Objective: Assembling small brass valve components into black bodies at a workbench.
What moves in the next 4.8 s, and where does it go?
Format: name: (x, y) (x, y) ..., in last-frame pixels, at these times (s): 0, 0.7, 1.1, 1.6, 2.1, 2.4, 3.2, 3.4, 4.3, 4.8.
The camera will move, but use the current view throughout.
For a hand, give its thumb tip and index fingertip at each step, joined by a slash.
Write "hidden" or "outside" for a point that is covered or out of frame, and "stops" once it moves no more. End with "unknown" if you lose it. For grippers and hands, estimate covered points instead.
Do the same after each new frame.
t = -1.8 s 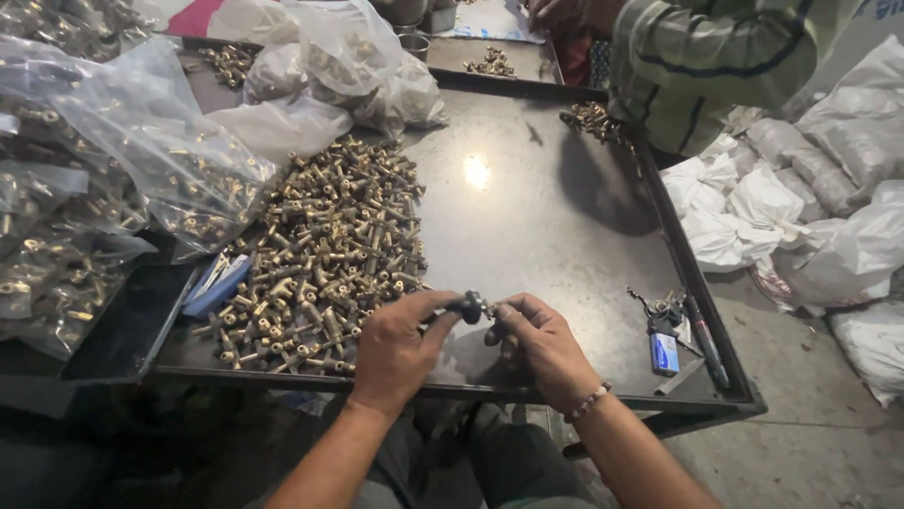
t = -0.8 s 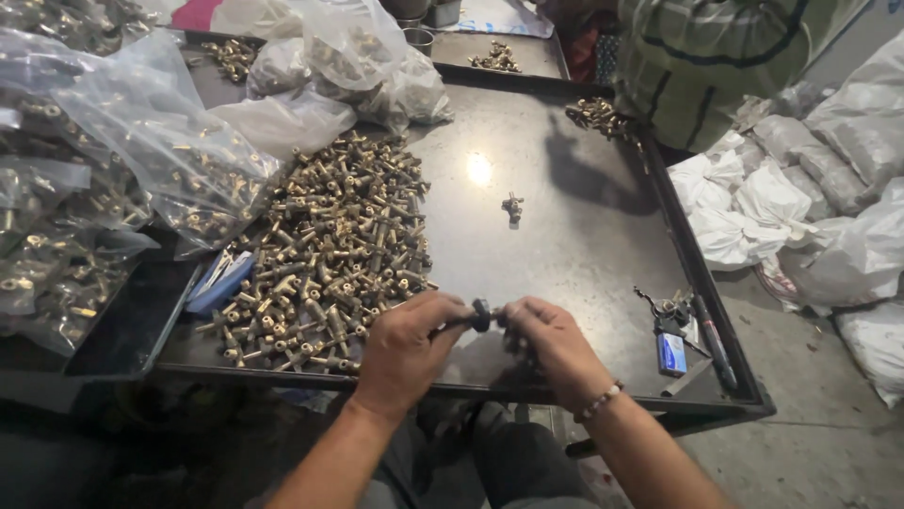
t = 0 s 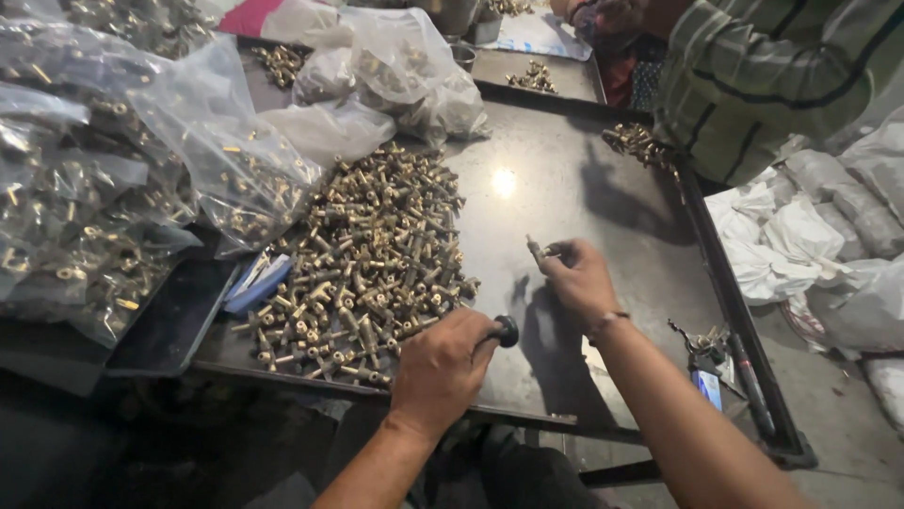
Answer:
black round knob: (506, 331) (511, 330) (517, 336) (516, 346) (502, 317) (500, 326) (519, 339) (522, 350) (505, 335) (510, 344)
small brass valve: (541, 254) (548, 332) (536, 344) (536, 353) (518, 267) hidden hidden hidden hidden hidden
small brass valve: hidden (548, 250) (548, 250) (548, 250) (548, 250) (529, 247) (542, 350) (544, 358) hidden hidden
small brass valve: hidden hidden hidden hidden hidden hidden hidden (601, 192) (584, 279) (577, 316)
left hand: (497, 339)/(491, 333) (503, 337)/(499, 323) (504, 342)/(507, 326) (500, 350)/(507, 336) (489, 329)/(480, 311) (491, 336)/(484, 322) (506, 346)/(504, 328) (509, 350)/(513, 333) (493, 341)/(488, 328) (497, 353)/(492, 339)
right hand: (545, 260)/(550, 253) (558, 329)/(544, 324) (548, 331)/(534, 352) (536, 345)/(523, 346) (529, 258)/(527, 260) (532, 233)/(553, 234) (544, 349)/(541, 336) (541, 360)/(537, 347) (564, 269)/(571, 220) (579, 325)/(582, 306)

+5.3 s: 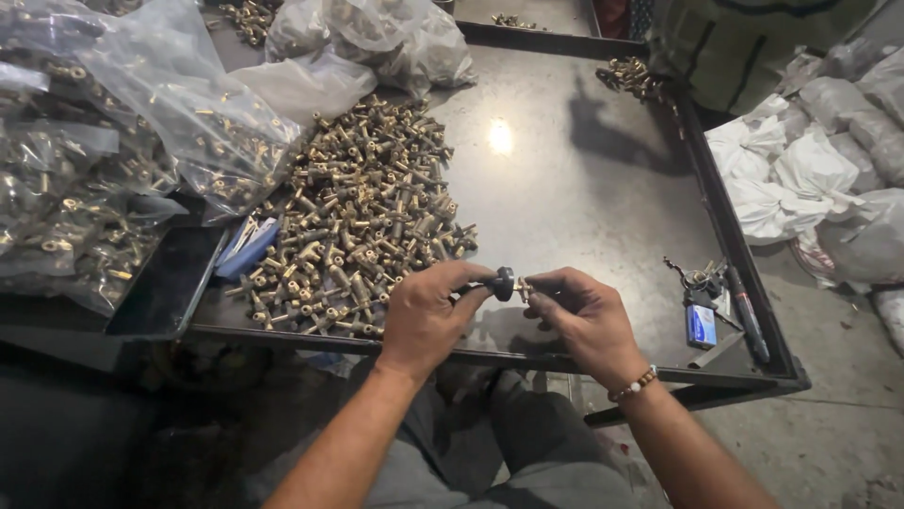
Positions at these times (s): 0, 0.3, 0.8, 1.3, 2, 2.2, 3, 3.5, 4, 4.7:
black round knob: (503, 284) (509, 295) (511, 299) (496, 288) (499, 298) (499, 295) (494, 268) (508, 275) (501, 276) (498, 291)
small brass valve: (527, 290) (522, 300) (528, 304) (489, 199) hidden hidden hidden hidden hidden hidden
small brass valve: hidden hidden hidden hidden (547, 123) (547, 123) (534, 226) (530, 268) (527, 274) (514, 283)
left hand: (489, 289)/(491, 272) (500, 296)/(499, 280) (495, 306)/(499, 292) (484, 296)/(480, 285) (488, 303)/(485, 298) (488, 302)/(488, 294) (485, 280)/(480, 264) (498, 281)/(492, 266) (495, 286)/(490, 272) (487, 292)/(488, 283)
right hand: (533, 299)/(527, 287) (525, 310)/(521, 293) (535, 304)/(526, 299) (514, 242)/(514, 198) (564, 223)/(577, 196) (557, 175)/(571, 147) (547, 239)/(548, 228) (543, 272)/(539, 262) (539, 277)/(537, 269) (528, 292)/(522, 283)

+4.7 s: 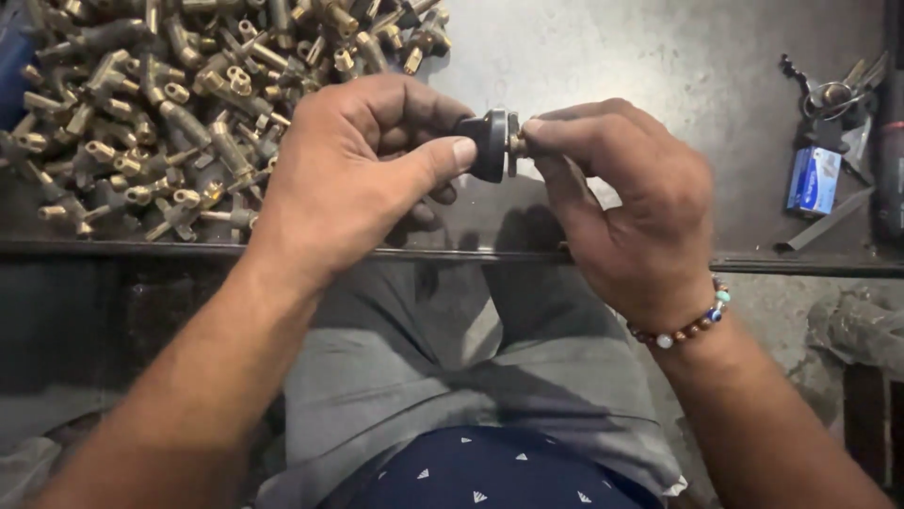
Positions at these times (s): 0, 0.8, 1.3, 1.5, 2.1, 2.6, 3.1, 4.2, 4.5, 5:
black round knob: (486, 146) (482, 106) (489, 123) (490, 122) (512, 170) (517, 178) (472, 125) (480, 139) (477, 136) (495, 137)
small brass valve: hidden outside (594, 67) (567, 136) (546, 162) (554, 168) hidden hidden hidden hidden
small brass valve: hidden hidden hidden hidden hidden hidden outside (638, 13) (575, 100) (574, 128)
left hand: (463, 148)/(466, 127) (457, 133)/(442, 97) (458, 149)/(453, 109) (458, 142)/(449, 102) (479, 181)/(486, 141) (477, 188)/(484, 160) (444, 148)/(423, 107) (458, 161)/(446, 127) stops
right hand: (546, 151)/(536, 135) outside (605, 75)/(617, 16) (586, 160)/(576, 121) (563, 160)/(533, 149) (573, 147)/(554, 193) (499, 87)/outside (604, 33)/outside (586, 68)/(598, 38) (583, 120)/(586, 82)

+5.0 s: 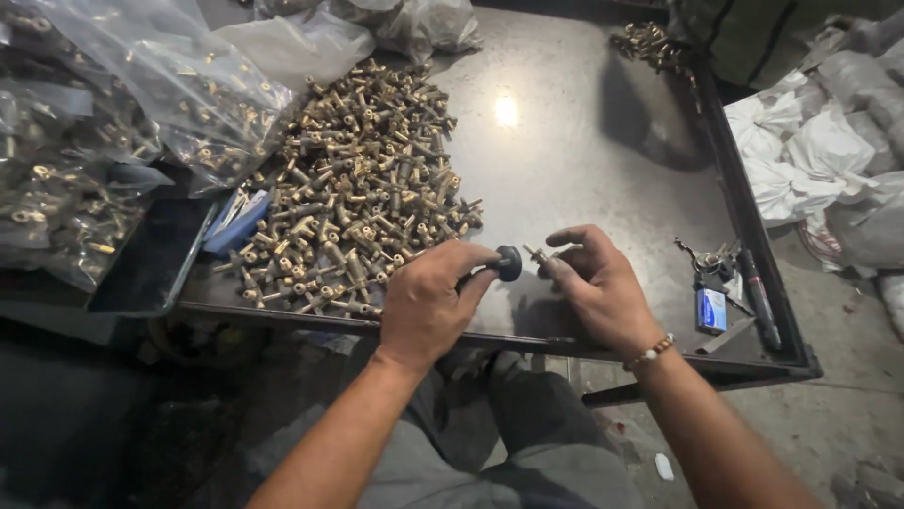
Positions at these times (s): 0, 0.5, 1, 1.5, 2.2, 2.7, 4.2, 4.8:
small brass valve: (544, 262) (531, 275) (526, 283) (502, 193) hidden hidden hidden hidden
small brass valve: hidden (592, 155) (592, 155) (592, 155) (528, 251) (528, 288) hidden hidden
small brass valve: hidden hidden hidden hidden hidden hidden (588, 198) (561, 247)
left hand: (492, 276)/(489, 256) (495, 279)/(499, 261) (496, 287)/(496, 275) (494, 281)/(491, 270) (491, 274)/(484, 257) (495, 284)/(497, 266) (484, 278)/(481, 264) (491, 270)/(486, 253)
right hand: (550, 263)/(550, 246) (542, 273)/(527, 274) (530, 285)/(523, 286) (540, 213)/(532, 181) (545, 268)/(547, 255) (532, 295)/(528, 281) (586, 188)/(618, 181) (566, 244)/(561, 242)

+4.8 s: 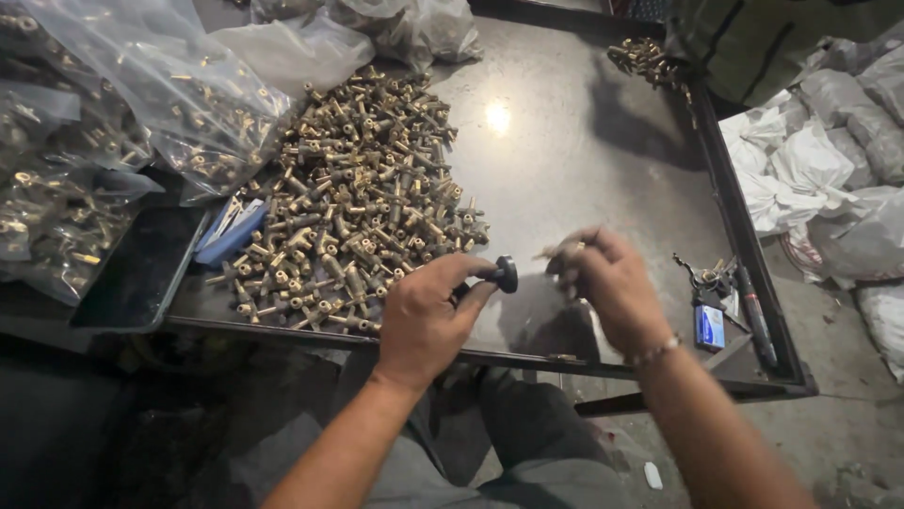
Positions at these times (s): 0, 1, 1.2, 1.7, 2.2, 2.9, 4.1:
small brass valve: (562, 257) (523, 285) (531, 289) hidden hidden hidden hidden
small brass valve: hidden (580, 149) (580, 149) (580, 149) (552, 199) (535, 286) (550, 250)
left hand: (495, 284)/(490, 267) (489, 280)/(492, 272) (498, 296)/(496, 280) (481, 289)/(478, 274) (485, 292)/(483, 281) (491, 286)/(490, 267) (491, 297)/(491, 286)
right hand: (568, 254)/(562, 252) (532, 297)/(531, 280) (537, 286)/(529, 279) (531, 218)/(540, 164) (566, 197)/(566, 189) (543, 275)/(529, 277) (553, 260)/(538, 241)

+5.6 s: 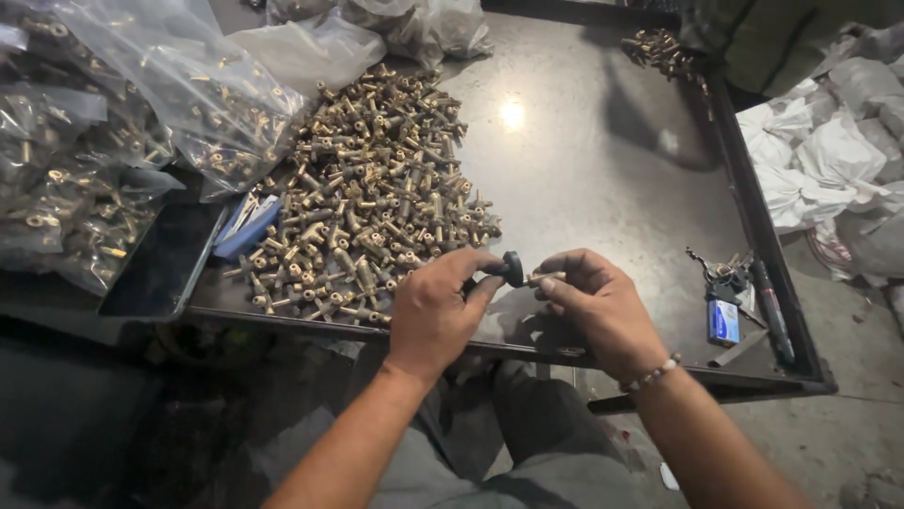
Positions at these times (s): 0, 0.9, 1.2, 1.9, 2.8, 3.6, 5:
black round knob: (513, 269) (510, 286) (511, 283) (509, 275) (511, 274) (508, 293) (509, 281)
small brass valve: hidden (594, 132) (594, 132) (594, 132) (538, 276) (533, 297) hidden
small brass valve: hidden hidden hidden hidden hidden (565, 168) (562, 203)
left hand: (499, 279)/(493, 260) (497, 281)/(502, 265) (500, 294)/(504, 270) (492, 285)/(495, 275) (499, 283)/(492, 268) (498, 286)/(500, 268) (497, 293)/(495, 279)
right hand: (546, 283)/(544, 270) (536, 299)/(537, 288) (536, 294)/(540, 269) (578, 161)/(583, 118) (550, 292)/(546, 279) (538, 309)/(533, 293) (578, 205)/(575, 193)

